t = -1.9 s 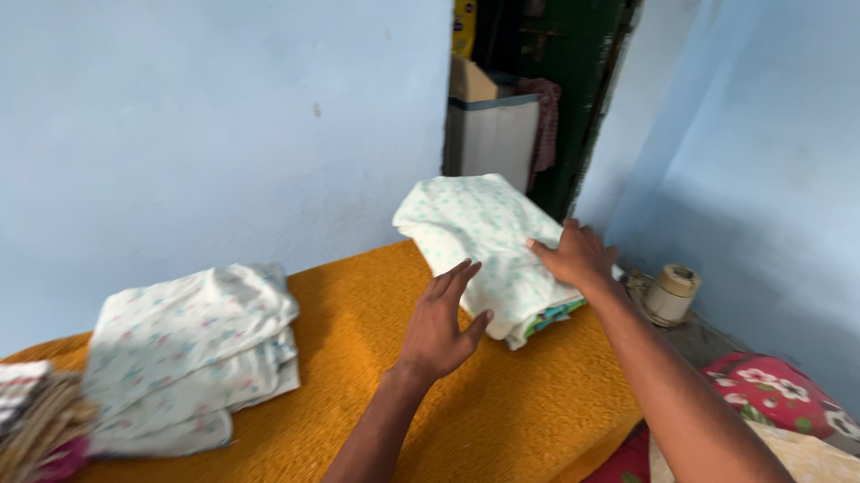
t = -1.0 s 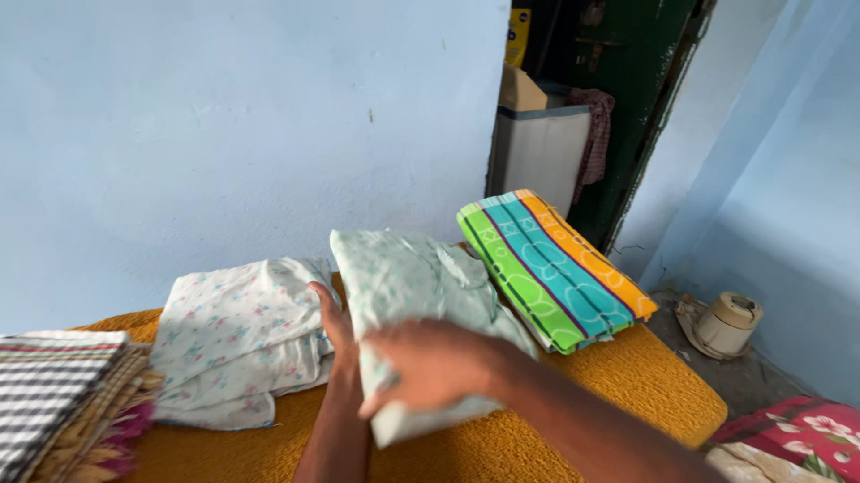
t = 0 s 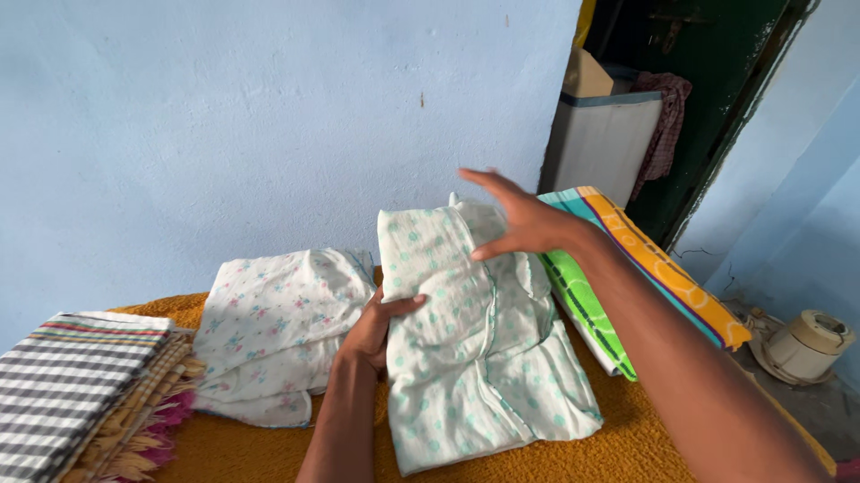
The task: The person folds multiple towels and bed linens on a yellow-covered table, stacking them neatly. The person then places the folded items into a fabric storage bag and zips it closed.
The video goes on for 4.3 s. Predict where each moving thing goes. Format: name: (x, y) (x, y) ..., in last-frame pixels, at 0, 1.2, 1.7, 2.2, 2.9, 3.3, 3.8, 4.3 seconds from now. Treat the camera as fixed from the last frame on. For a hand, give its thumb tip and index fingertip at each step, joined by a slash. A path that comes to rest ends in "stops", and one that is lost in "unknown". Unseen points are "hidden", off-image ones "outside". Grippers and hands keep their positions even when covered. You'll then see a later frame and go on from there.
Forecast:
white cloth with green dots: (473, 335) (454, 366) (459, 377) (482, 343) (267, 311) (273, 313) (263, 329) (263, 329)
green, teal and orange striped towel: (632, 275) (632, 275) (632, 275) (632, 275) (632, 275) (632, 275) (632, 275) (610, 270)
left hand: (423, 301)/(415, 276) (390, 300)/(419, 309) (424, 349)/(414, 316) (422, 297)/(430, 278) (234, 325)/(191, 295) (257, 340)/(232, 294) (323, 338)/(323, 283) (499, 321)/(497, 297)
right hand: (481, 262)/(468, 173) (488, 402)/(451, 376) (509, 440)/(467, 401) (545, 263)/(531, 228) (283, 194)/(272, 171) (269, 338)/(262, 282) (513, 292)/(536, 244) (595, 294)/(579, 253)

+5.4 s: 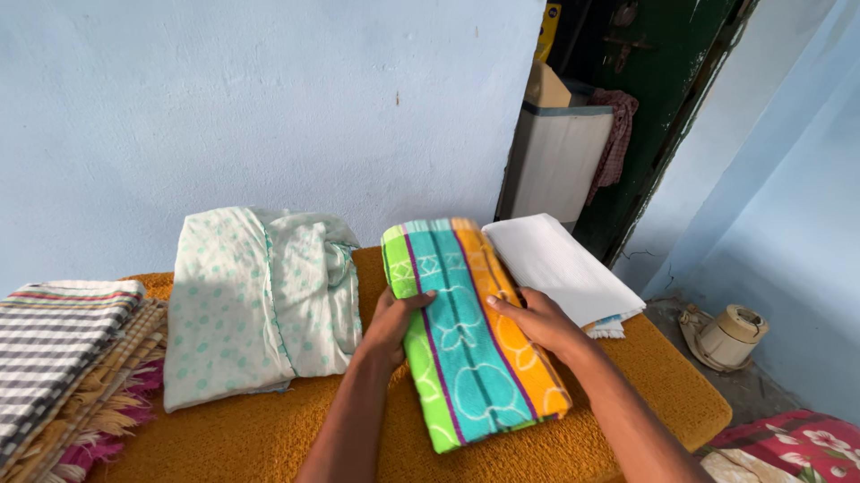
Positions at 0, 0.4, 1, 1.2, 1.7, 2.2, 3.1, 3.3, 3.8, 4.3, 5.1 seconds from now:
green, teal and orange striped towel: (468, 329) (487, 311) (453, 314) (465, 335) (457, 335) (450, 331) (373, 336) (350, 331) (358, 332) (395, 335) (391, 348)
left hand: (433, 293)/(427, 277) (425, 269)/(391, 249) (327, 284)/(341, 280) (332, 286)/(344, 291) (411, 322)/(377, 272) (442, 349)/(404, 300) (254, 304)/(259, 272) (254, 315)/(242, 275) (271, 331)/(242, 290) (280, 327)/(273, 301) (328, 343)/(326, 314)
right hand: (491, 301)/(502, 304) (486, 243)/(468, 257) (552, 257)/(541, 247) (560, 293)/(560, 293) (456, 338)/(499, 299) (494, 302)/(503, 299) (403, 237)/(407, 221) (343, 245)/(348, 227) (406, 264)/(439, 242) (491, 281)/(487, 286) (406, 278)/(412, 232)

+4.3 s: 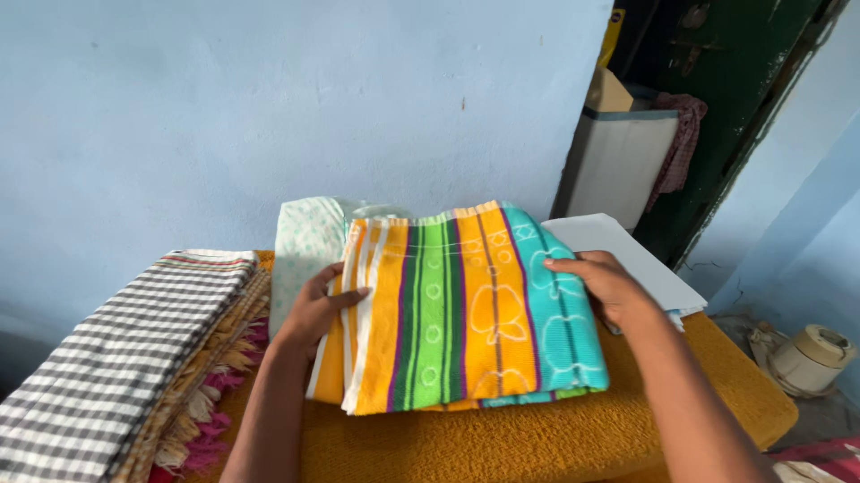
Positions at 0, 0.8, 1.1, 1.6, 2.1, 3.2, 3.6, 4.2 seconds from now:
green, teal and orange striped towel: (460, 309) (461, 320) (449, 326) (440, 322) (437, 319) (180, 296) (199, 321) (168, 306)
left hand: (362, 293)/(354, 273) (400, 311)/(399, 287) (400, 281)/(392, 276) (363, 267)/(400, 279) (399, 293)/(395, 286) (48, 340)/(39, 297) (138, 328)/(102, 276) (176, 350)/(120, 299)
right hand: (549, 267)/(544, 272) (472, 258)/(478, 218) (431, 255)/(441, 236) (401, 301)/(419, 283) (415, 287)/(403, 281) (173, 232)/(194, 227) (181, 251)/(187, 199) (300, 256)/(320, 221)

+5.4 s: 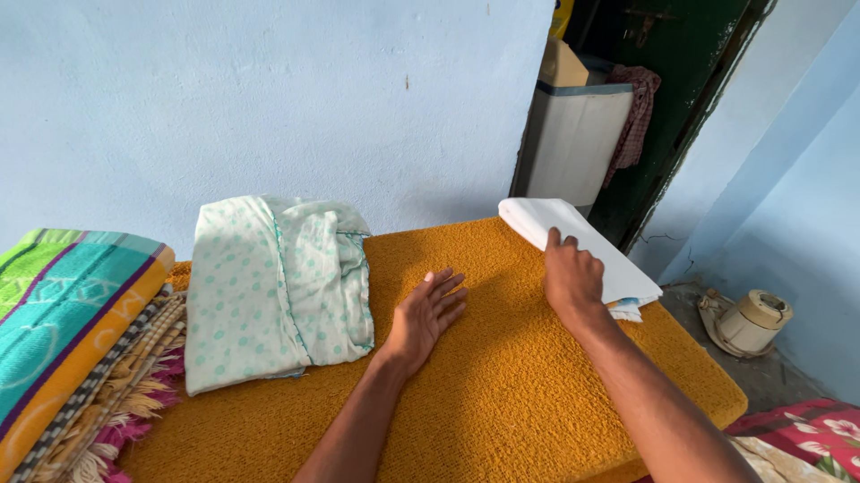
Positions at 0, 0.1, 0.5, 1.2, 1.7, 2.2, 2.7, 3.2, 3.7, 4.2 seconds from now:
white ribbed towel: (591, 252) (586, 249) (488, 268) (488, 312) (483, 311) (441, 302) (41, 290) outside stops
left hand: (432, 274)/(449, 271) (430, 274)/(449, 271) (416, 269)/(425, 271) (445, 289)/(449, 268) (446, 282)/(442, 268) (409, 270)/(399, 248) outside outside (331, 312)/(321, 295) outside/(804, 476)
right hand: (560, 263)/(558, 230) (567, 257)/(566, 221) (526, 244)/(523, 218) (463, 303)/(476, 273) (486, 278)/(483, 275) (478, 284)/(475, 275) (111, 259)/(172, 225) (200, 342)/(211, 325) (437, 316)/(430, 321) outside

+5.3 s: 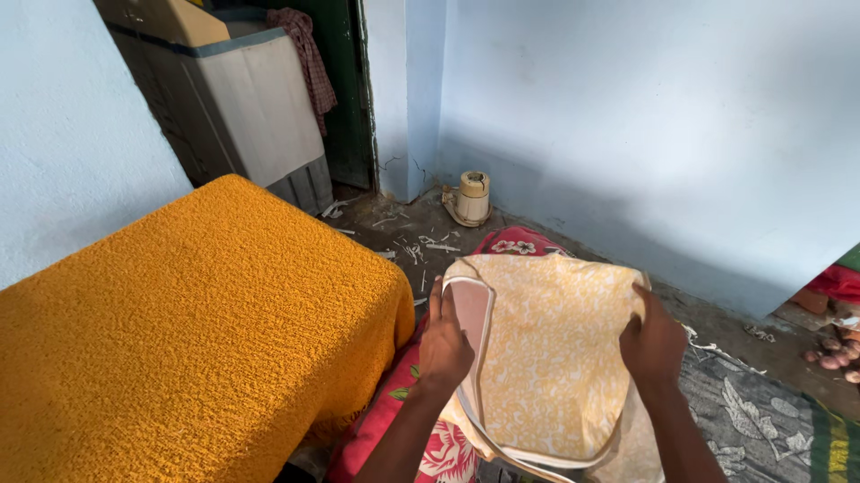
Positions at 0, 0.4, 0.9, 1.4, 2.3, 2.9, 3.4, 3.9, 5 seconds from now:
yellow patterned fabric storage bag: (551, 362) (523, 310) (242, 227) (162, 298) (148, 276) (171, 283) (132, 319) (166, 315) outside
left hand: (458, 334)/(443, 286) (427, 282)/(404, 222) outside outside outside outside outside outside outside
right hand: (633, 317)/(637, 286) (628, 231)/(625, 195) (345, 40)/outside (178, 269)/(213, 219) (79, 95)/(83, 98) (279, 160)/(267, 132) (123, 388)/(162, 386) (160, 318)/(171, 291) unknown

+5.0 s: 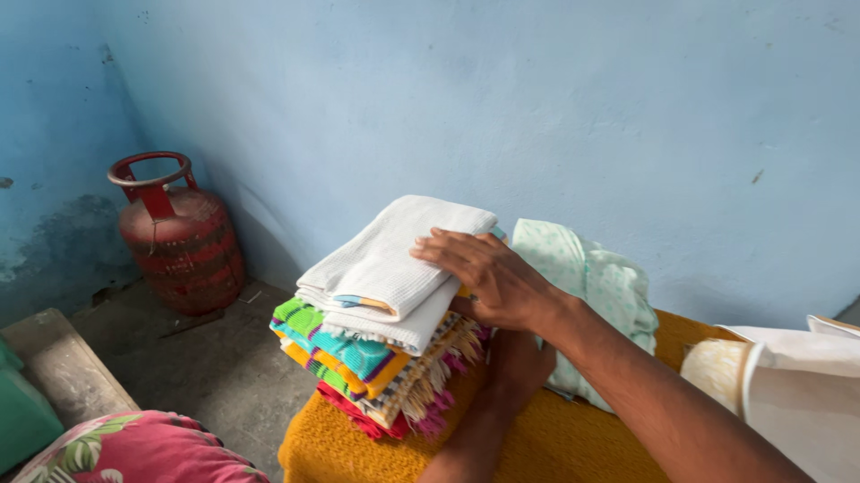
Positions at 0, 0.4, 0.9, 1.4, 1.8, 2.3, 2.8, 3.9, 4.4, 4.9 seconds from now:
green, teal and orange striped towel: (347, 349) (347, 349) (347, 349) (347, 349) (347, 349) (347, 349) (347, 349) (347, 349) (401, 285) (401, 284)
white ribbed towel: (392, 266) (395, 245) (585, 174) outside outside outside (755, 426) (841, 401) hidden hidden
yellow patterned fabric storage bag: (779, 389) (779, 389) (779, 389) (779, 389) outside outside outside (768, 397) stops
left hand: (555, 328)/(551, 320) (564, 332)/(557, 327) (557, 339)/(564, 323) (689, 329)/(663, 339) (727, 379)/(733, 385) (731, 395)/(769, 342) (723, 360)/(741, 323) (591, 303)/(595, 288) (588, 317)/(590, 303) (591, 320)/(590, 308)
right hand: (457, 292)/(417, 253) (442, 255)/(436, 236) (672, 166)/(644, 155) outside outside (834, 464)/(815, 447) (792, 405)/(779, 402) (592, 370)/(584, 306) (469, 342)/(414, 300) (452, 314)/(421, 286)

